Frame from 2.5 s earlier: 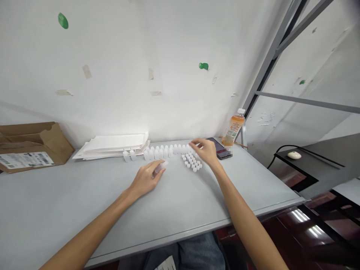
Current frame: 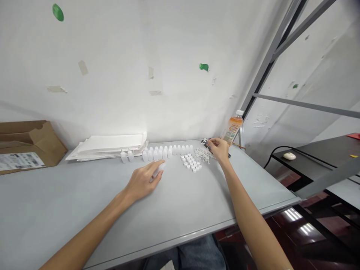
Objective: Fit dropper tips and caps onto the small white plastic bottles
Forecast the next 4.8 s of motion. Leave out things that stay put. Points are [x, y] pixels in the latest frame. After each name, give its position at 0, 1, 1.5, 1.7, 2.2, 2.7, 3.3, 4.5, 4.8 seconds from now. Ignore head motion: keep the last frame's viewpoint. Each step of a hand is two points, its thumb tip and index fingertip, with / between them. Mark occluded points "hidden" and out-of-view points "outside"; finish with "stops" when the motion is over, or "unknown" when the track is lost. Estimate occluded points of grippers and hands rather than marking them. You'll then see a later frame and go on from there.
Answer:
small white dropper tip: [208, 143] [195, 145] [169, 162] [169, 162] [165, 165] [163, 168] [163, 166] [166, 163] [165, 164]
right hand: [209, 142]/[207, 144] [197, 145]/[195, 147] [172, 163]/[169, 166] [172, 162]/[170, 165] [165, 167]/[165, 168] [163, 170]/[163, 170] [163, 168]/[161, 167] [166, 165]/[165, 163] [165, 166]/[165, 164]

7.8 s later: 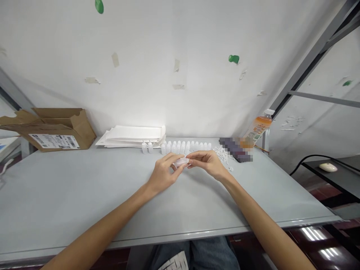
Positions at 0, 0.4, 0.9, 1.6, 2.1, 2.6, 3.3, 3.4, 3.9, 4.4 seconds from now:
left hand: [185, 165]/[187, 159] [185, 163]/[185, 161] [184, 166]/[187, 162] [181, 166]/[187, 162] [183, 163]/[185, 159] [184, 163]/[186, 159] [183, 162]/[182, 154] [182, 163]/[182, 153] [180, 160]/[184, 155] [180, 161]/[182, 160]
right hand: [190, 162]/[187, 159] [187, 163]/[183, 161] [187, 163]/[183, 163] [187, 164]/[184, 163] [187, 161]/[184, 161] [188, 160]/[184, 160] [187, 161]/[184, 159] [187, 161]/[184, 159] [199, 150]/[196, 147] [208, 162]/[208, 165]

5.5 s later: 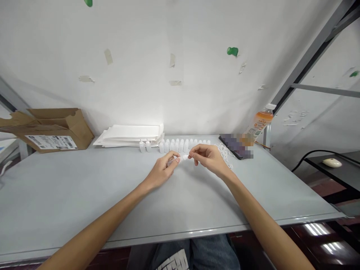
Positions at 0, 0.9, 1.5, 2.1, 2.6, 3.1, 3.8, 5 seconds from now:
right hand: [191, 154]/[191, 157] [185, 160]/[183, 159] [185, 160]/[185, 161] [185, 157]/[188, 165] [184, 161]/[182, 159] stops

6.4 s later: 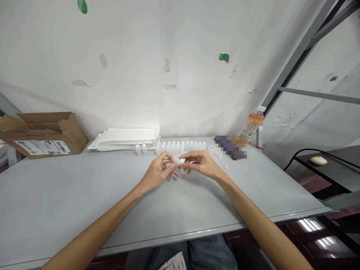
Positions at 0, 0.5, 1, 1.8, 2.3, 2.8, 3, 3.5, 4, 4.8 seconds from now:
right hand: [182, 165]/[179, 161] [182, 165]/[179, 161] [182, 160]/[184, 168] [182, 163]/[182, 163] [182, 159]/[182, 162] [181, 159]/[183, 167] [181, 163]/[181, 163] [180, 162]/[181, 166] [179, 162]/[183, 170] [179, 162]/[183, 169]

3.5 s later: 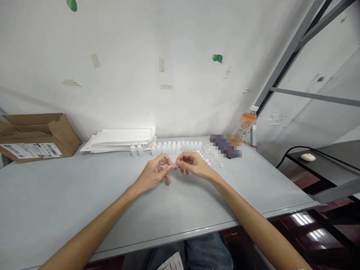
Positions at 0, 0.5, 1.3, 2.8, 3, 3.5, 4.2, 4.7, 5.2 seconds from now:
right hand: [175, 162]/[177, 166] [175, 162]/[178, 170] [175, 163]/[179, 169] [174, 163]/[181, 173] [175, 164]/[180, 172] [174, 163]/[180, 173] [174, 163]/[177, 171] [174, 163]/[181, 172] [175, 163]/[180, 173]

